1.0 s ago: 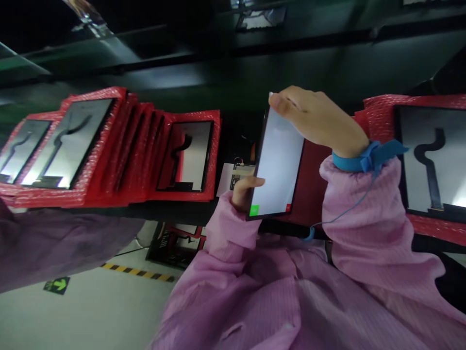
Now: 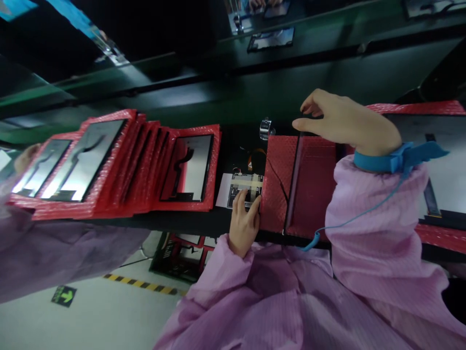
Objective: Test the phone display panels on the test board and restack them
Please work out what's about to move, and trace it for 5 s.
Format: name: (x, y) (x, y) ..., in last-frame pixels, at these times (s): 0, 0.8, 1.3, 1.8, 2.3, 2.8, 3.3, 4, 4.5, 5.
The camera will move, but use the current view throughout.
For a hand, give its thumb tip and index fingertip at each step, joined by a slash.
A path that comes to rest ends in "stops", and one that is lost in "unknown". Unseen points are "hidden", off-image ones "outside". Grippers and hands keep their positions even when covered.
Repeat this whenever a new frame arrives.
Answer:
display panel with black flex cable: (293, 183) (320, 184) (304, 180) (297, 182) (297, 182) (297, 182) (297, 182) (301, 178) (242, 178) (184, 170)
red bubble wrap sleeve: (300, 186) (300, 186) (300, 186) (300, 186) (300, 186) (300, 186) (300, 186) (299, 181) (243, 181) (185, 173)
orange test ribbon cable: (257, 154) (257, 154) (257, 154) (257, 154) (267, 171) (268, 169) (258, 158) (254, 153) stops
left hand: (253, 210)/(261, 197) (266, 216)/(271, 200) (266, 216)/(268, 195) (258, 199)/(267, 191) (265, 167)/(267, 172) (265, 171)/(266, 176) (250, 156)/(254, 161) (285, 215)/(261, 181) (216, 197)/(217, 188) (164, 183)/(156, 178)
right hand: (292, 124)/(300, 117) (329, 128)/(330, 116) (321, 136)/(319, 127) unknown

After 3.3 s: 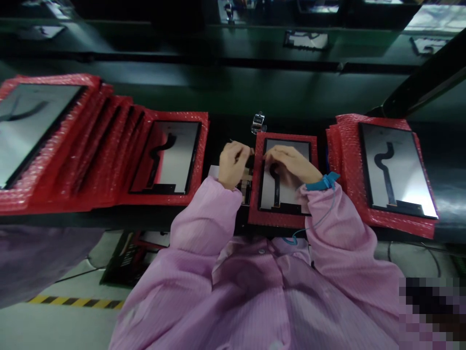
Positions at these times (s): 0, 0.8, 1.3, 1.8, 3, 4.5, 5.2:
display panel with black flex cable: (285, 178) (294, 172) (238, 168) (166, 156) stops
red bubble wrap sleeve: (284, 181) (292, 173) (238, 171) (167, 159) stops
display panel with black flex cable: (397, 170) (397, 170) (397, 170) (397, 170) (397, 170) (397, 170) (387, 185)
red bubble wrap sleeve: (392, 173) (392, 173) (392, 173) (392, 173) (392, 173) (392, 173) (382, 183)
left hand: (244, 148)/(247, 154) (276, 207)/(256, 173) (208, 188)/(205, 179) (139, 171)/(125, 164) (208, 213)/(200, 192) (357, 185)/(358, 203) (374, 193)/(355, 202)
right hand: (270, 152)/(268, 159) (332, 117)/(323, 126) (317, 121)/(299, 119) (270, 146)/(271, 127) (268, 149)/(279, 121) (367, 207)/(365, 202) (350, 221)/(342, 219)

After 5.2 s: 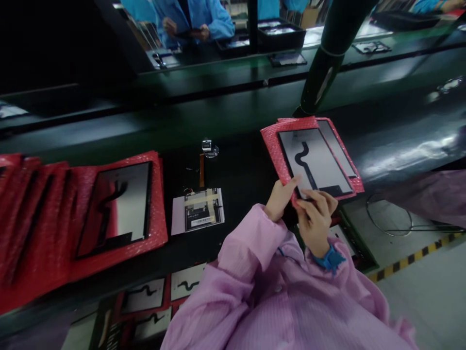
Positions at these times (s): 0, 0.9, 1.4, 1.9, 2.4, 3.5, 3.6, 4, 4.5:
display panel with black flex cable: (315, 163) (256, 191) (254, 183) stops
red bubble wrap sleeve: (309, 163) (252, 192) (250, 183) stops
blue pen: hidden hidden hidden (268, 192) (354, 180) (280, 204) (295, 204) (374, 159) (362, 161)
blue pen cap: hidden hidden hidden (251, 211) (235, 243) (243, 233) stops
left hand: (304, 173)/(299, 184) (246, 219)/(231, 203) (247, 219)/(244, 206) (250, 224)/(242, 208) (237, 241)/(243, 254) (244, 230)/(242, 227) stops
right hand: (299, 201)/(294, 202) (281, 212)/(285, 203) (274, 176)/(271, 166) (255, 198)/(256, 198) (308, 189)/(303, 198) (259, 199)/(268, 207) (270, 197)/(273, 201) (339, 153)/(345, 164) (338, 156)/(345, 168)

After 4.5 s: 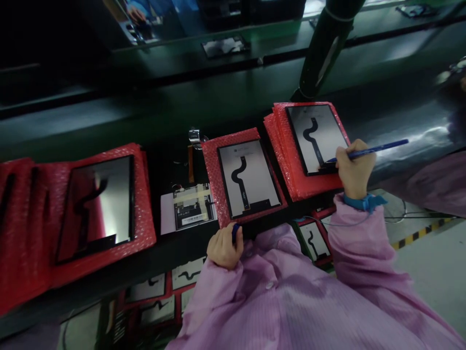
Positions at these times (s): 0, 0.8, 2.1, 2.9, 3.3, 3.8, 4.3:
blue pen: (366, 152) (265, 214) hidden (270, 162) stops
blue pen cap: (235, 231) (247, 234) hidden hidden hidden hidden hidden
orange test ribbon cable: (191, 164) (191, 164) (191, 164) (193, 164) (202, 172) (215, 180) (217, 181)
left hand: (238, 228)/(236, 224) (245, 241)/(254, 232) (180, 161)/(161, 148) (185, 165)/(189, 167) (197, 171)/(200, 173) (207, 180)/(209, 185) (212, 184)/(214, 188)
right hand: (340, 146)/(347, 160) (239, 212)/(240, 230) (235, 186)/(232, 160) (233, 183)/(232, 162) (228, 178)/(239, 143) (216, 180)/(223, 187) (217, 184)/(222, 189)

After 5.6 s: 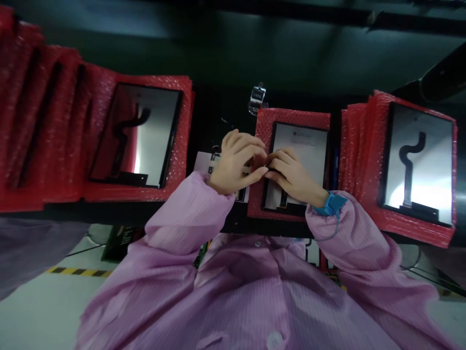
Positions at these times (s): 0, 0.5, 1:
orange test ribbon cable: (258, 159) (248, 146) (248, 146)
left hand: (261, 163)/(259, 159) (238, 198)/(244, 184) (240, 197)/(247, 192)
right hand: (265, 173)/(265, 174) (292, 151)/(280, 152) (301, 165)/(301, 157)

